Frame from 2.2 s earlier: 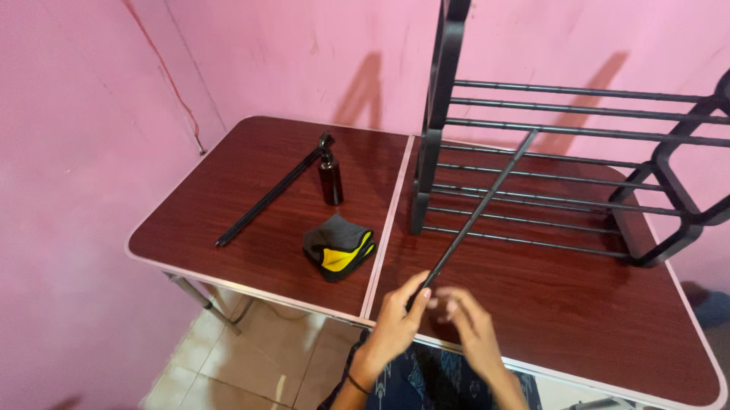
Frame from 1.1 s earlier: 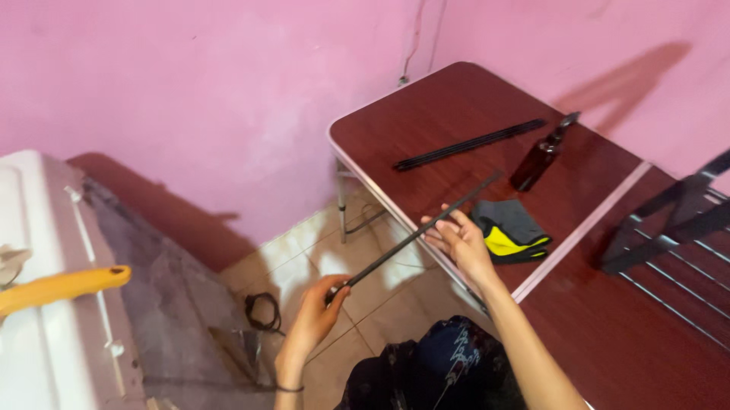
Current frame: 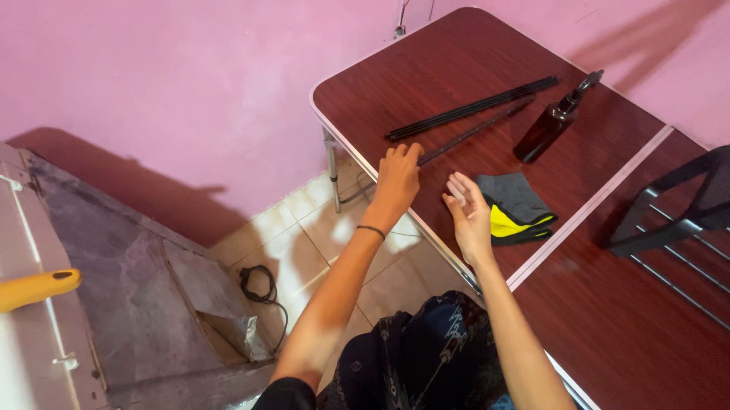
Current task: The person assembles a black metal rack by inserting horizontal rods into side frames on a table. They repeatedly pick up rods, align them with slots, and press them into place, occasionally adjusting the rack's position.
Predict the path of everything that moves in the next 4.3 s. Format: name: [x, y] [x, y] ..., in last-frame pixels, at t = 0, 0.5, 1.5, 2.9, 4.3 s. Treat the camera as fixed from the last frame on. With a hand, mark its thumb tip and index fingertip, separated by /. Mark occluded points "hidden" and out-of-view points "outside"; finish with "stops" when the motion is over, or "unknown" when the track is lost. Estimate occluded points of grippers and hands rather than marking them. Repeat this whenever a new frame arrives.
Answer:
black shoe rack: [679, 228] [679, 228] [679, 228] outside outside
black metal rod: [468, 134] [487, 116] [494, 117] stops
left hand: [416, 169]/[420, 155] [430, 153]/[427, 134] [528, 160]/[527, 138] [636, 194]/[639, 157] outside
right hand: [450, 198]/[455, 175] [452, 197]/[454, 175] [544, 217]/[536, 208] outside outside

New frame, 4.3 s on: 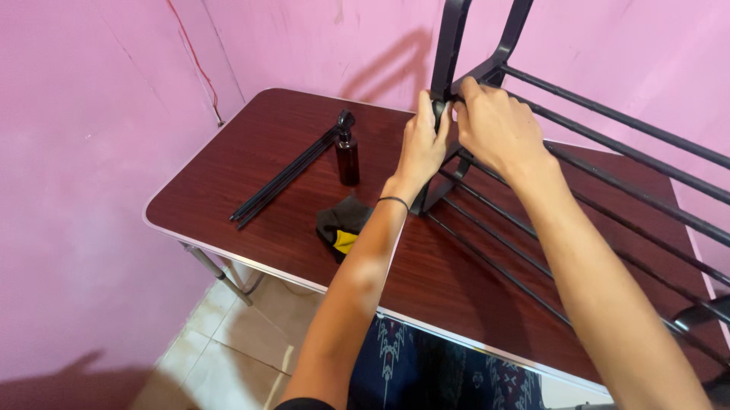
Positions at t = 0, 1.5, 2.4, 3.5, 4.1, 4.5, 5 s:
black metal rod: [605, 178] [600, 178] [599, 181] [596, 177] [598, 179] [598, 193] [601, 164]
left hand: [448, 108]/[439, 99] [446, 115]/[440, 104] [445, 115]/[439, 103] [446, 112]/[439, 100] [446, 119]/[442, 94] [441, 139]/[432, 97] [442, 133]/[438, 116]
right hand: [457, 105]/[469, 103] [452, 104]/[471, 110] [450, 105]/[469, 109] [454, 106]/[468, 108] [453, 117]/[462, 118] [451, 134]/[463, 130] [608, 198]/[640, 175]

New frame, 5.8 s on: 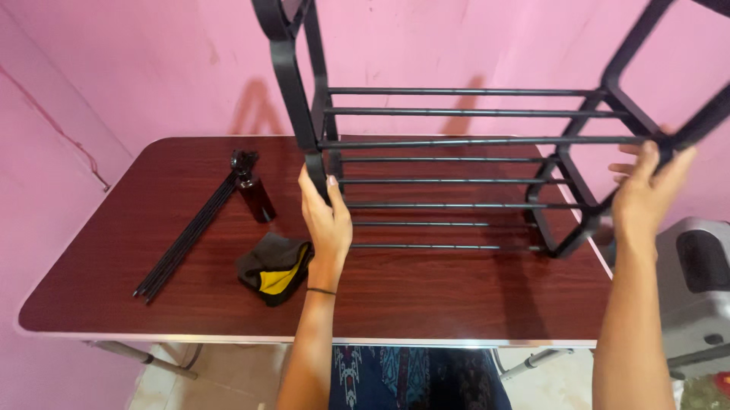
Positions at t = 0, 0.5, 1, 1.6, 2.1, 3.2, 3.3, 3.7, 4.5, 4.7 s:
black shoe rack: [468, 142] [459, 147] [431, 147] [434, 159] [427, 162] [427, 161] [427, 163] [434, 162] [445, 151] [444, 150]
black metal rod: [488, 141] [488, 141] [488, 141] [458, 162] [453, 166] [465, 176] [485, 183] [543, 191] [480, 199] [470, 179]
left hand: [330, 179]/[313, 159] [357, 209]/[327, 181] [423, 248]/[401, 231] [637, 131]/[641, 107] [607, 133]/[606, 120] [641, 126]/[637, 110] [663, 141]/[666, 122] outside [506, 259]/[499, 266] [513, 213]/[507, 217]
right hand: [650, 151]/[663, 135] [625, 123]/[630, 110] [622, 122]/[627, 107] [602, 137]/[631, 112] [628, 143]/[634, 116] [603, 146]/[620, 119] [604, 145]/[619, 123] [622, 141]/[630, 114] [616, 141]/[625, 114] [616, 141]/[625, 115]

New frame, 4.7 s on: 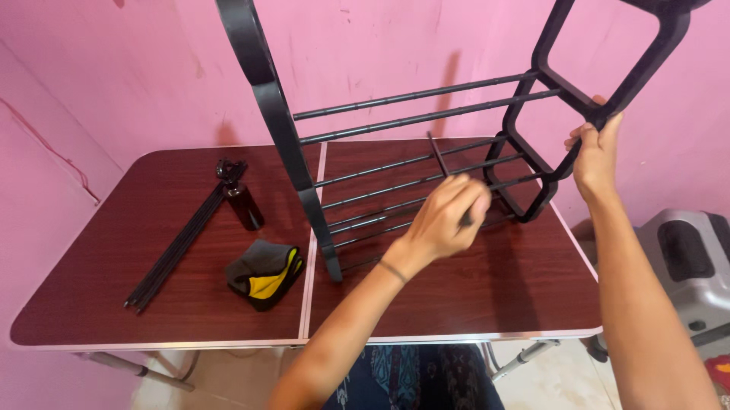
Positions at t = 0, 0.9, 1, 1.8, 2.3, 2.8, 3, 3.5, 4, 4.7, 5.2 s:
black shoe rack: [424, 146] [422, 153] [419, 155] [419, 151] [418, 153] [420, 151] [418, 149] [414, 151] stops
black metal rod: [446, 173] [456, 137] [459, 137] [484, 142] [469, 126] [443, 119] [438, 123] [434, 149] [438, 151] [428, 142] [442, 137]
black metal rod: [433, 115] [430, 123] [428, 123] [427, 118] [427, 118] [427, 118] [426, 116] [419, 121] [421, 121] [417, 116] [436, 113]
left hand: [482, 205]/[476, 209] [546, 102]/[552, 88] [545, 103]/[550, 90] [591, 131]/[601, 106] [584, 132]/[600, 123] [545, 106]/[552, 100] [545, 97]/[552, 90] [545, 94]/[544, 86] [556, 100]/[553, 92] [568, 103]/[547, 101] [586, 117]/[592, 97]

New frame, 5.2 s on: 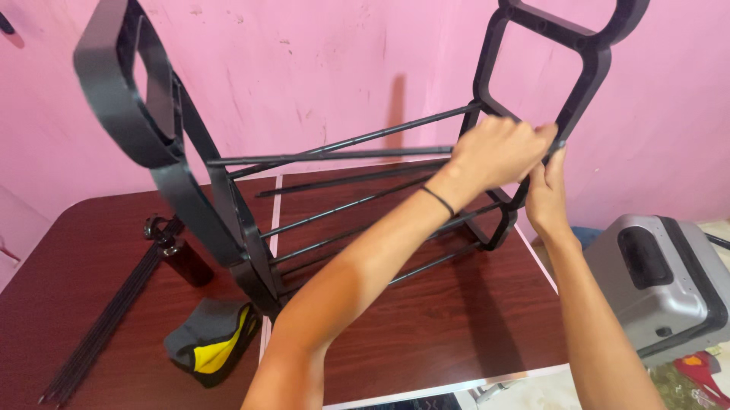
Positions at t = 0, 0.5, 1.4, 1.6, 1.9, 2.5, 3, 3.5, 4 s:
black shoe rack: [367, 191] [374, 191] [306, 255] stops
black metal rod: [394, 173] [379, 225] [331, 392] outside outside outside outside outside outside
black metal rod: [382, 153] [371, 215] [344, 361] [309, 392] outside outside outside outside outside
right hand: [538, 156]/[541, 133] [538, 157]/[544, 128] outside/[404, 401] outside/[417, 408] [339, 405]/[373, 400] outside outside outside [111, 409]/[76, 394]

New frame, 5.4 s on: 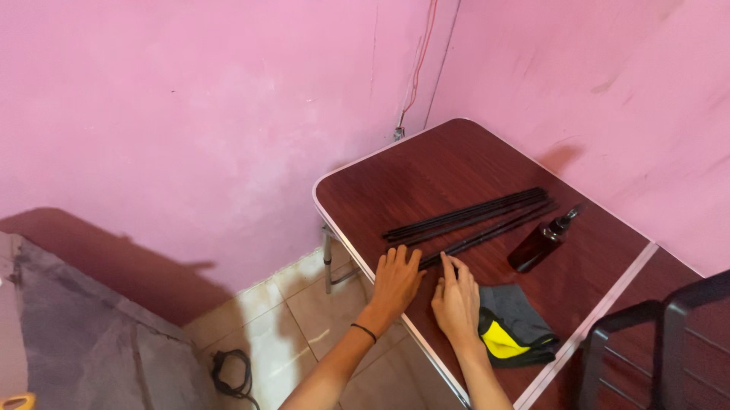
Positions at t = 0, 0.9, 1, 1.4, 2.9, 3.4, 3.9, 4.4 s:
black shoe rack: [662, 353] [662, 353] [662, 353] [662, 353] outside outside outside outside
black metal rod: [485, 237] [468, 216] [467, 215] [473, 214] hidden hidden hidden hidden
black metal rod: [481, 233] [465, 212] [464, 211] [470, 211] hidden hidden hidden hidden
bundle of black rods: [464, 213] [459, 205] [458, 203] [462, 202] [498, 242] stops
left hand: [425, 272]/[417, 254] [418, 256]/[410, 233] [419, 257]/[409, 227] [421, 250]/[409, 225] [614, 370]/[637, 318] [637, 364]/[642, 282] outside outside
right hand: [442, 281]/[445, 253] [428, 267]/[436, 238] [428, 266]/[436, 237] [435, 285]/[436, 250] outside outside outside outside

